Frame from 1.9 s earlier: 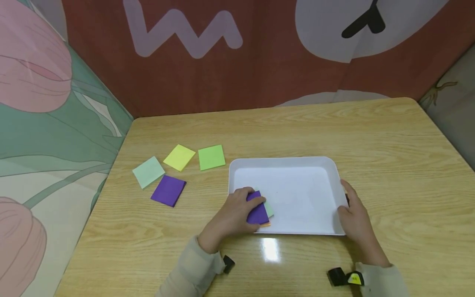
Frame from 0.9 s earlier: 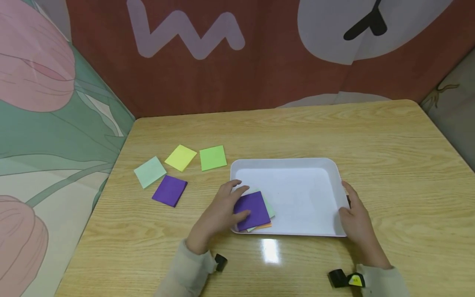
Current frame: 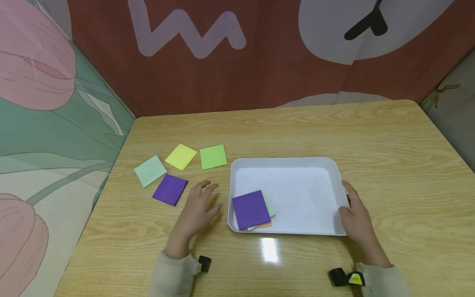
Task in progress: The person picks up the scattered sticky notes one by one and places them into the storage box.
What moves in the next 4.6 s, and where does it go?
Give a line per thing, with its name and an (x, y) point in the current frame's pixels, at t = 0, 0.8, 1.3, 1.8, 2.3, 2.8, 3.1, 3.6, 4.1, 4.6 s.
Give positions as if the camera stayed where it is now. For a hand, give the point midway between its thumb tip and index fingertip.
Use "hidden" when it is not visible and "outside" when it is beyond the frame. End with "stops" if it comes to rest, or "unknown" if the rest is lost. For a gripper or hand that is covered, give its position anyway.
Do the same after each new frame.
purple sticky note pad: (170, 190) (170, 190) (170, 190) (170, 190) (173, 188) (174, 187) (174, 186) (176, 187) (180, 189) (185, 190)
left hand: (221, 195) (205, 194) (196, 195) (186, 193) (176, 193) (176, 189) (176, 188) (178, 187) (183, 189) (188, 189)

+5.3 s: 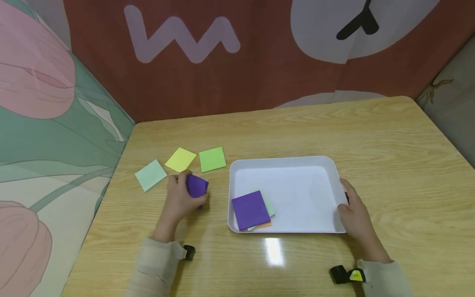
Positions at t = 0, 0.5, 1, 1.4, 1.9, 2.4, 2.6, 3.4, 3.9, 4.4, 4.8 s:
purple sticky note pad: (194, 186) (203, 183) (207, 183) (213, 182) (219, 181) (228, 180) (232, 180) (241, 178) (246, 176) (249, 173) (250, 173)
left hand: (199, 185) (208, 182) (213, 181) (219, 180) (226, 180) (234, 180) (238, 180) (248, 177) (252, 175) (254, 173) (256, 173)

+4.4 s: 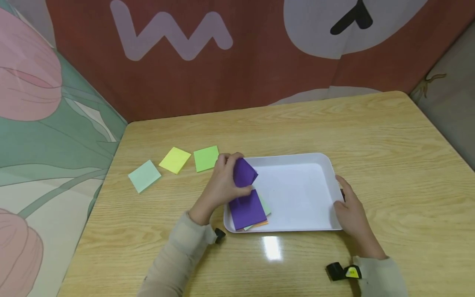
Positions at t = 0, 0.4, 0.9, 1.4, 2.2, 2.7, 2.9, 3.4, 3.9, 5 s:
purple sticky note pad: (243, 173) (245, 173) (249, 173) (250, 172) (253, 172) (255, 174) (256, 175) (256, 175) (255, 177) (252, 179)
left hand: (249, 173) (251, 172) (255, 172) (257, 173) (260, 172) (261, 174) (262, 175) (263, 177) (264, 178) (262, 181)

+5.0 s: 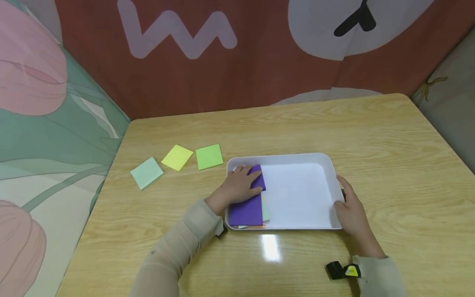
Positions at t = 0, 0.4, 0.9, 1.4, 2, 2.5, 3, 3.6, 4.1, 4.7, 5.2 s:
lime green sticky note pad: (209, 157) (209, 157) (209, 157) (209, 157) (209, 157) (209, 157) (211, 156) (215, 156) (216, 157) (219, 161) (218, 164)
left hand: (263, 180) (250, 177) (239, 170) (223, 161) (220, 163) (220, 163) (220, 161) (221, 156) (221, 157) (228, 160) (225, 164)

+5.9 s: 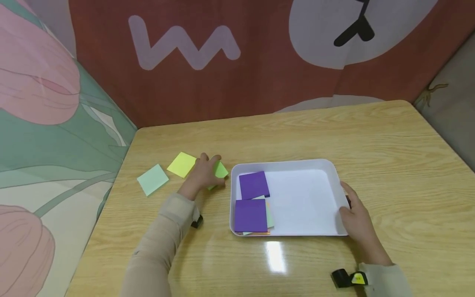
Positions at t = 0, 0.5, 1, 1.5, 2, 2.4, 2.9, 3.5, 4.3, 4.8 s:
lime green sticky note pad: (219, 170) (221, 168) (233, 167) (246, 170) (251, 174) (254, 179) (253, 180) (253, 181) (256, 181) (257, 182)
left hand: (225, 169) (229, 164) (241, 165) (256, 170) (262, 174) (266, 180) (263, 180) (264, 181) stops

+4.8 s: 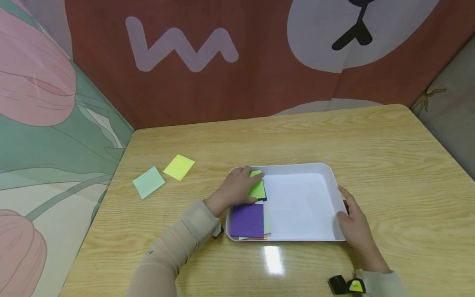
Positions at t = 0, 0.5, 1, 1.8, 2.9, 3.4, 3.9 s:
left hand: (263, 188) (262, 190) (260, 192) (251, 176) (213, 165) (200, 168) (193, 171)

